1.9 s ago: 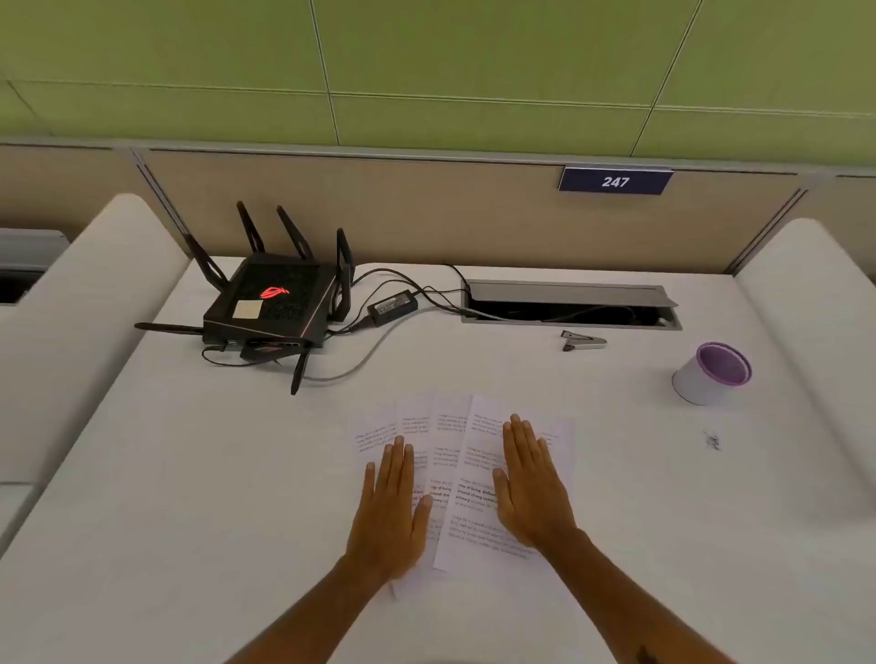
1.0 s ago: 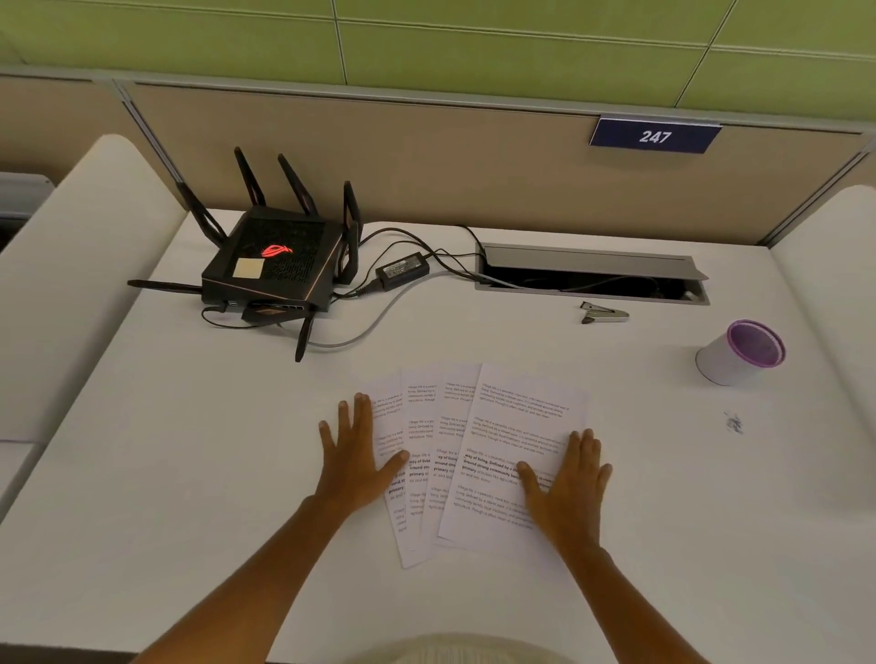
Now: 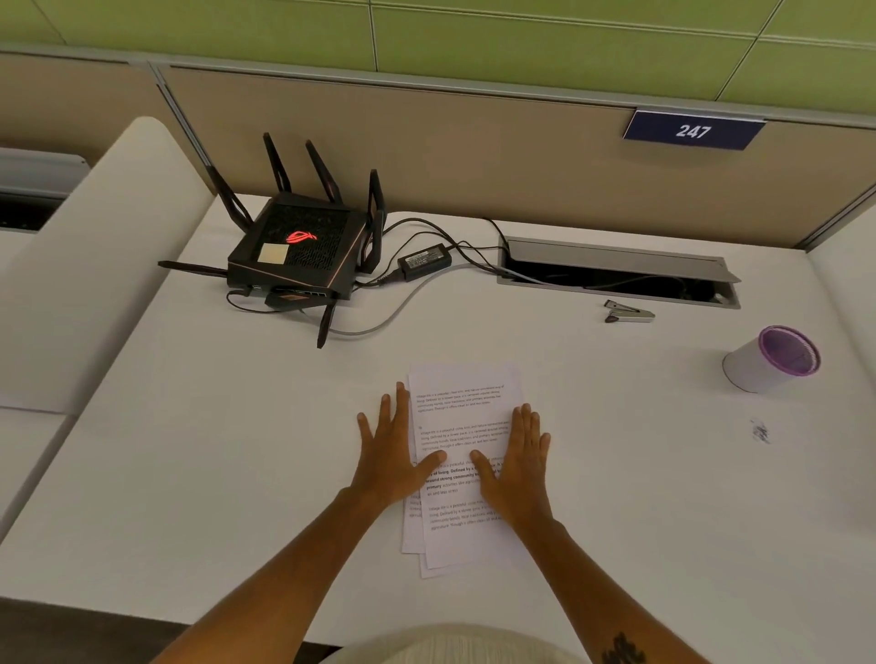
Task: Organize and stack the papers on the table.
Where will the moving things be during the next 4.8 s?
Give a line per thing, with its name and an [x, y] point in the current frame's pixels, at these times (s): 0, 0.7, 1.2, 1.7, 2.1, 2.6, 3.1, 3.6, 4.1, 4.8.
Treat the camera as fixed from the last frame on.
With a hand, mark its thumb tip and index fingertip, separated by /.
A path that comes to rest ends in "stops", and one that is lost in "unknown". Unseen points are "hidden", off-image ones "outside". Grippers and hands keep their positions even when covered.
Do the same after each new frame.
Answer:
stack of printed white papers: [467, 465] [467, 457] [477, 448] [494, 379] [492, 397] [475, 403] [430, 388] [470, 428] [482, 403] [483, 420]
left hand: [449, 446]/[405, 387] [428, 429]/[415, 397] [438, 418]/[420, 393] [437, 368]/[423, 345] [449, 388]/[415, 357] [436, 399]/[434, 399] [401, 405]/[395, 387] [356, 424]/[348, 403] [397, 397]/[380, 383] [418, 426]/[414, 407]
right hand: [477, 449]/[521, 410] [491, 441]/[537, 407] [516, 430]/[516, 414] [544, 385]/[557, 361] [528, 396]/[552, 367] [519, 406]/[522, 390] [523, 423]/[525, 400] [536, 428]/[543, 413] [552, 410]/[558, 401] [536, 439]/[551, 426]

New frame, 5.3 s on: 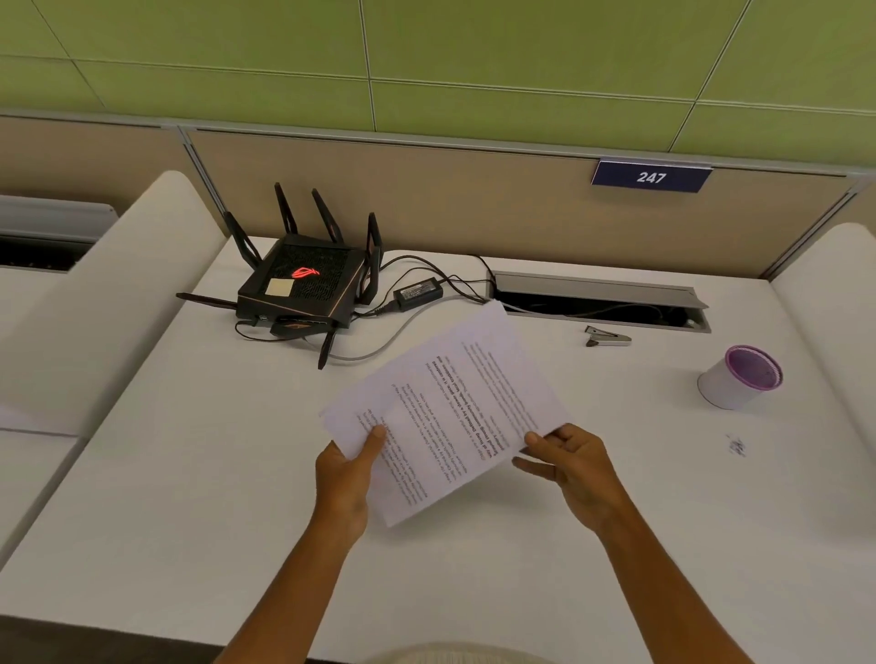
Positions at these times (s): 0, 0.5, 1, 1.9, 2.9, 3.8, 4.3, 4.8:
stack of printed white papers: [443, 413] [470, 429] [472, 417] [475, 424] [467, 434] [473, 433] [469, 457] [493, 491]
left hand: [379, 426]/[369, 417] [400, 461]/[388, 446] [427, 397]/[421, 380] [433, 418]/[423, 404] [372, 439]/[366, 422] [404, 446]/[398, 435] [398, 474]/[384, 455] [440, 454]/[420, 411]
right hand: [527, 434]/[525, 415] [511, 436]/[516, 419] [521, 418]/[521, 401] [507, 434]/[517, 414] [534, 448]/[536, 435] [533, 452]/[539, 439] [534, 437]/[533, 428] [519, 432]/[519, 423]

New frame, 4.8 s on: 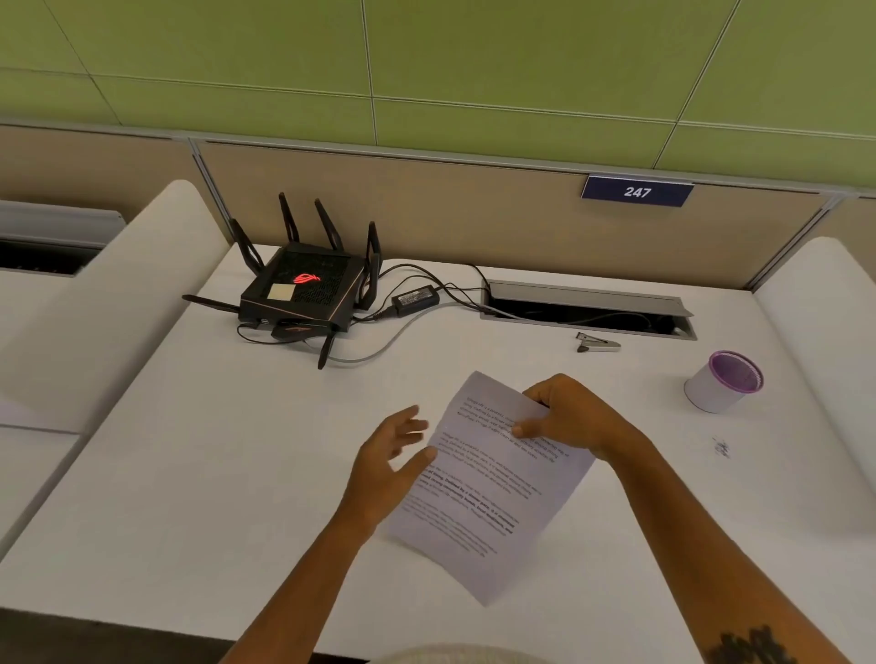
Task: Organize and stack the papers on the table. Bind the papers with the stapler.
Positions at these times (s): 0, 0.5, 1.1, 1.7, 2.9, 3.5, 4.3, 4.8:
stack of printed white papers: [486, 483] [493, 505] [491, 480] [491, 463] [490, 482] [476, 503] [474, 509] [470, 501]
small silver stapler: [597, 344] [597, 344] [597, 344] [591, 335] [525, 368] [497, 395] [487, 404] [485, 406]
left hand: [434, 447]/[417, 407] [463, 427]/[467, 426] [459, 414]/[466, 415] [465, 404]/[471, 405] [474, 413]/[478, 419] [464, 424]/[467, 429] [465, 426]/[464, 432] [491, 415]/[479, 395]
right hand: [511, 427]/[510, 419] [510, 445]/[512, 436] [555, 377]/[560, 368] [583, 350]/[591, 323] [509, 383]/[499, 362] [482, 414]/[471, 385] [479, 417]/[474, 399] [480, 412]/[471, 399]

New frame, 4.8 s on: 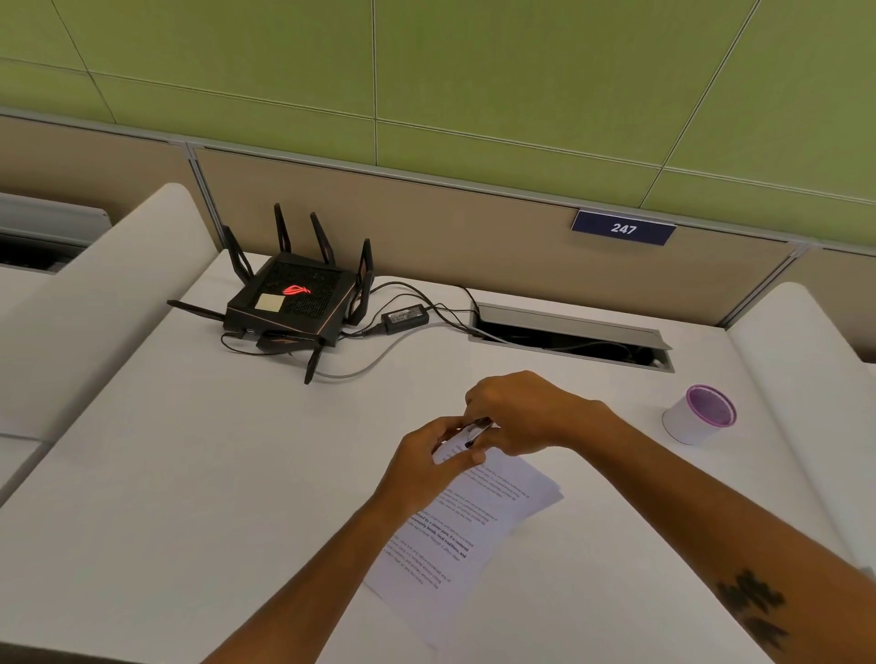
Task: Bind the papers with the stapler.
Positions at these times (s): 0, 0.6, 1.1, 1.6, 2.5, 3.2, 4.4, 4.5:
stack of printed white papers: [456, 527] [464, 526] [461, 522] [450, 510] [463, 482] [462, 498] [465, 465] [468, 465]
small silver stapler: [475, 431] [475, 430] [480, 417] [503, 412] [505, 438] [529, 429] [523, 417] [517, 414]
left hand: [481, 440]/[469, 420] [478, 440]/[470, 428] [459, 434]/[453, 409] [431, 410]/[438, 409] [437, 407]/[431, 380] [441, 398]/[434, 364] [499, 477]/[440, 400] [510, 502]/[453, 411]
right hand: [470, 437]/[461, 423] [470, 429]/[461, 421] [471, 434]/[460, 402] [480, 421]/[486, 407] [475, 425]/[470, 421] [483, 420]/[477, 416] [486, 402]/[488, 407] [479, 402]/[481, 406]

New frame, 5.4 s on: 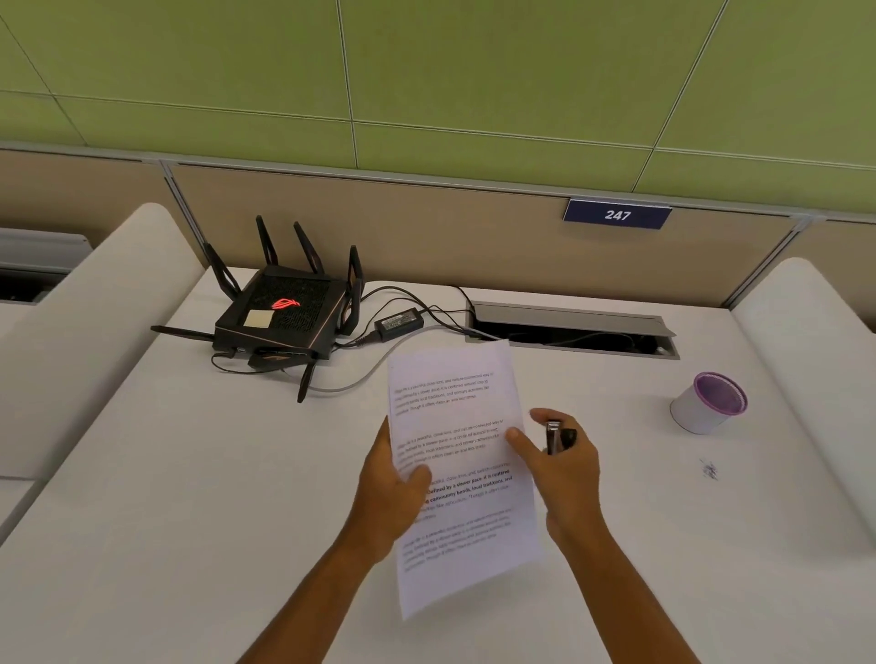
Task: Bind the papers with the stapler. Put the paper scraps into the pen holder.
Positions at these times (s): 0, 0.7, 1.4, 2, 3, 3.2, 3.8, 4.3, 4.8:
stack of printed white papers: [460, 472] [453, 425] [445, 408] stops
small silver stapler: [558, 437] [536, 451] [511, 426] [520, 420] [572, 369] stops
left hand: [431, 468]/[426, 422] [421, 426]/[395, 386] [412, 412]/[404, 382] [421, 414]/[399, 384] [466, 462]/[435, 427] [467, 467]/[433, 430] [486, 467]/[444, 431] [528, 470]/[487, 432] [606, 493]/[572, 443]
right hand: [512, 425]/[530, 413] [506, 442]/[511, 440] [487, 419]/[495, 421] [503, 411]/[512, 409] [584, 375]/[578, 358] [585, 372]/[576, 354] [578, 374]/[587, 345] [606, 429]/[618, 399] [695, 469]/[716, 441]

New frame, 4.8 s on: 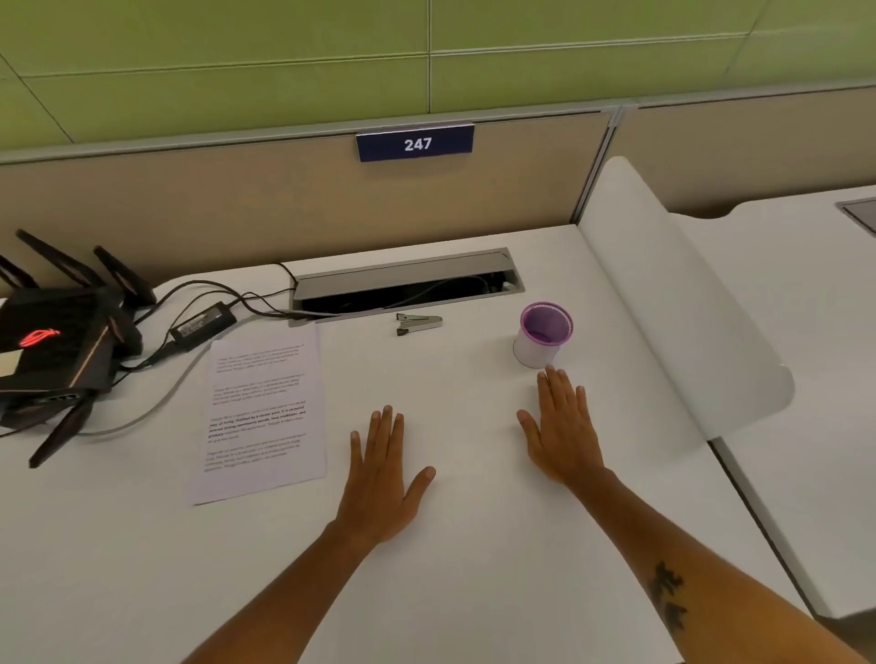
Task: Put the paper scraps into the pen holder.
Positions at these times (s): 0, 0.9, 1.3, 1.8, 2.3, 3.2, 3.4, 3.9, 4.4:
small bunch of paper scraps: [545, 403] [545, 403] [545, 403] hidden hidden [578, 340] [566, 316] hidden hidden
left hand: [429, 466]/[399, 417] [475, 487]/[429, 413] stops
right hand: [525, 412]/[546, 376] [537, 422]/[552, 382] [526, 422]/[561, 394] [543, 415]/[534, 400] [554, 412]/[538, 407] [582, 346]/[581, 333] [568, 318]/[570, 308] [563, 319]/[559, 314] [577, 335]/[576, 336]

